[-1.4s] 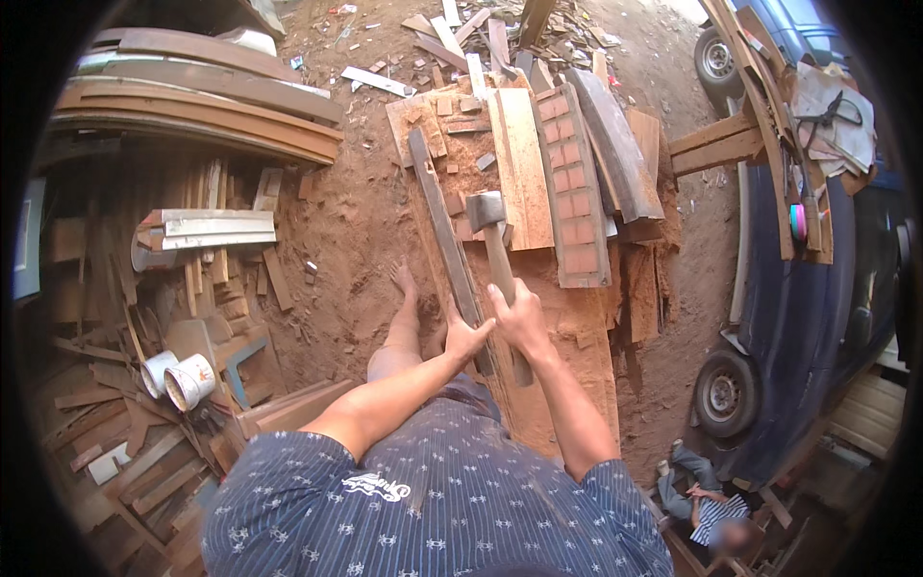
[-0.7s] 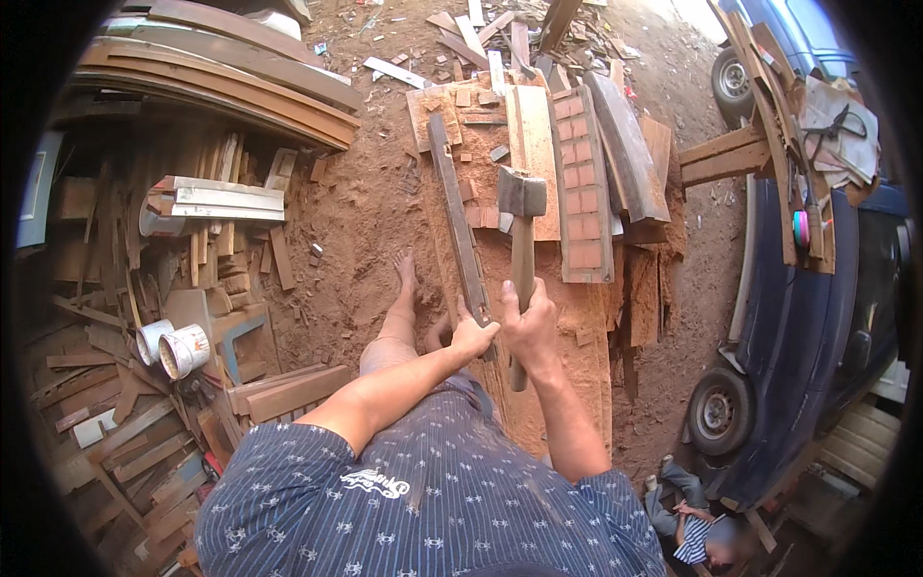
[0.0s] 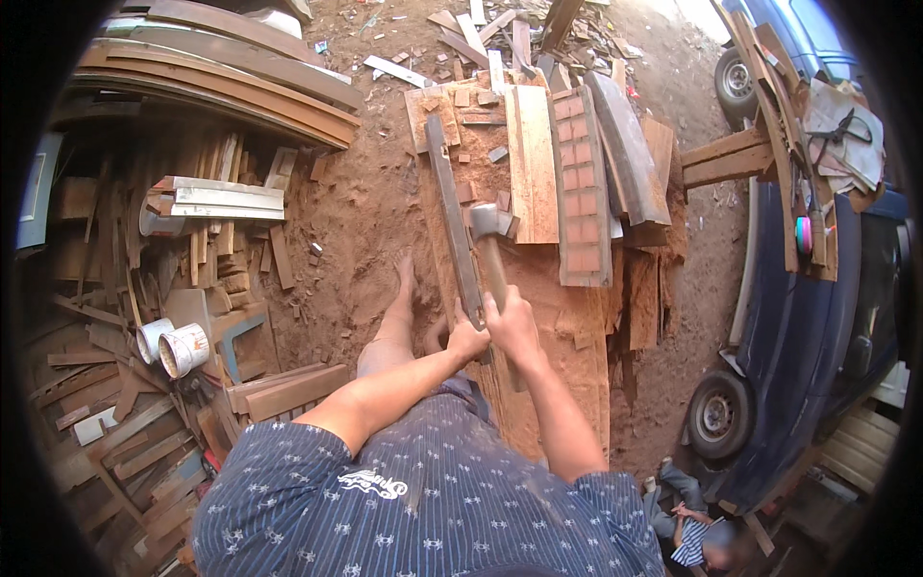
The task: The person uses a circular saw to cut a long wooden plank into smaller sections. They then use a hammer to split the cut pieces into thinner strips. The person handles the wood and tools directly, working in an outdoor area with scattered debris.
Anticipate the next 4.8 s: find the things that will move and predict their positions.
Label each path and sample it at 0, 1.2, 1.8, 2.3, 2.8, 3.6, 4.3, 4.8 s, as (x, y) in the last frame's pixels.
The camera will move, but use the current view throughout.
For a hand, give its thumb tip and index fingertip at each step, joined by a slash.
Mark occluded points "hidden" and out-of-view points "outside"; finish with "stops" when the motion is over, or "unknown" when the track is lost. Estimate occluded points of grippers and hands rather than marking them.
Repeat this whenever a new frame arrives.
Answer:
axe-like hammer with wooden handle: (493, 267) (498, 275) (496, 269) (507, 281) (505, 310) (506, 301) (503, 304) (511, 302)
long notched wooden plank: (453, 221) (453, 221) (447, 224) (452, 226) (460, 233) (457, 235) stops
left hand: (496, 329)/(453, 305) (486, 327)/(463, 304) (484, 325)/(466, 308) (491, 335)/(460, 306) (490, 345)/(462, 313) (488, 343)/(457, 315) stops
right hand: (494, 294)/(504, 297) (492, 295)/(502, 300) (489, 290)/(497, 292) (499, 300)/(505, 307) (498, 321)/(509, 328) (499, 325)/(505, 327) (487, 330)/(497, 322) (490, 327)/(499, 320)

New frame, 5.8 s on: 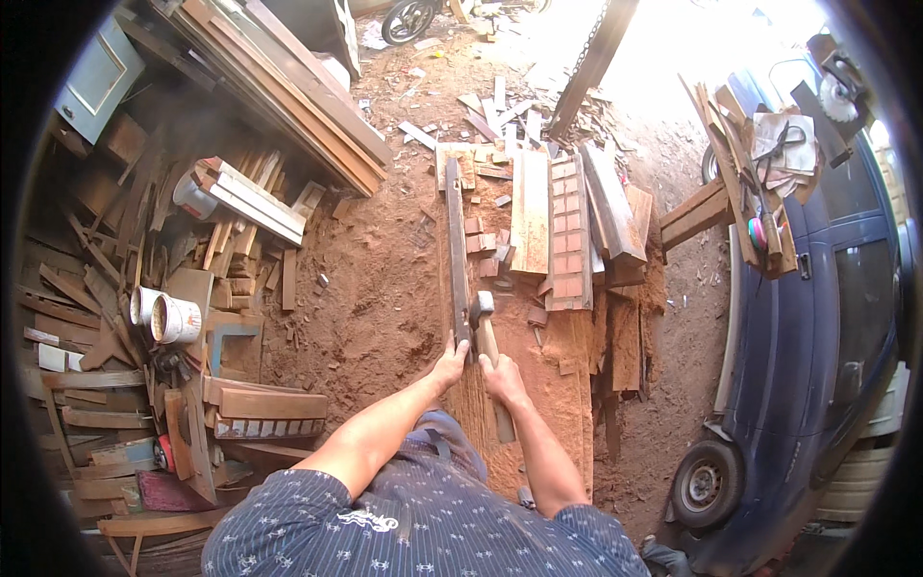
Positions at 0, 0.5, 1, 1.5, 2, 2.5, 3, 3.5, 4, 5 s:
axe-like hammer with wooden handle: (487, 339) (498, 323) (515, 355) (502, 391) (556, 404) stops
long notched wooden plank: (459, 252) (449, 258) (450, 255) (454, 252) (439, 264) (435, 229) (441, 250) (437, 288) (556, 210) (565, 216)
bunch of small wood offcuts: hidden hidden hidden hidden (485, 254) (485, 254) (485, 254) (485, 254) (485, 254) (488, 298)
left hand: (465, 341)/(446, 332) (459, 343)/(443, 333) (460, 342)/(445, 330) (473, 343)/(444, 316) (408, 321)/(421, 309) (381, 249)/(402, 253) (399, 285)/(409, 289) (399, 362)/(402, 344) (341, 327)/(333, 328) (478, 288)/(472, 265)
right hand: (482, 355)/(491, 365) (485, 347)/(493, 351) (501, 383)/(506, 388) (497, 413)/(509, 409) (548, 429)/(567, 421) (524, 417)/(541, 413) (489, 378)/(491, 380) (435, 320)/(440, 331) (547, 230)/(572, 229) (506, 314)/(540, 316)

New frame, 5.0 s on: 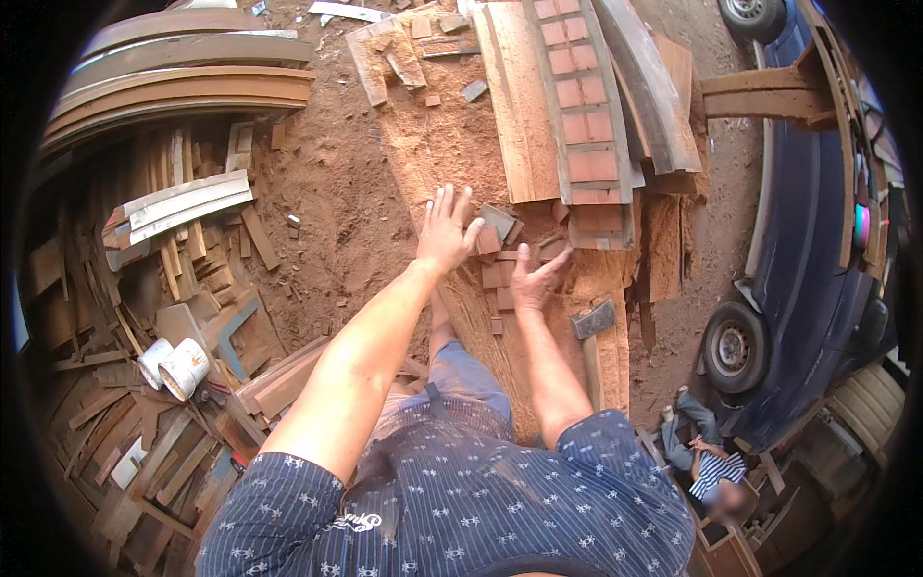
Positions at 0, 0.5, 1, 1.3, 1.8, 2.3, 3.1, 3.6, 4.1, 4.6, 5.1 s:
bunch of small wood offcuts: (495, 242) (495, 239) (492, 230) (478, 76) hidden hidden hidden hidden hidden hidden hidden
small square brown wood chip: (433, 100) (433, 100) (433, 100) (433, 100) (433, 100) (433, 100) outside hidden hidden hidden hidden
grey-tan wood block: (453, 22) (453, 22) (453, 22) (453, 22) (453, 22) (453, 22) outside hidden hidden hidden hidden
left hand: (478, 225)/(463, 192) (483, 236)/(479, 206) (481, 211)/(478, 218) (462, 43)/(453, 59) (460, 231)/(447, 207) (451, 184)/(447, 156) outside (385, 39)/(371, 37) (335, 145)/(315, 142) (300, 325)/(295, 327) (310, 323)/(307, 319)
right hand: (521, 249)/(564, 242) (484, 255)/(525, 240) (488, 232)/(514, 222) (489, 69)/(517, 65) (471, 192)/(459, 171) (471, 103)/(464, 94) (459, 4)/outside (425, 28)/(422, 15) (467, 181)/(477, 163) (514, 208)/(558, 205) (508, 221)/(527, 210)

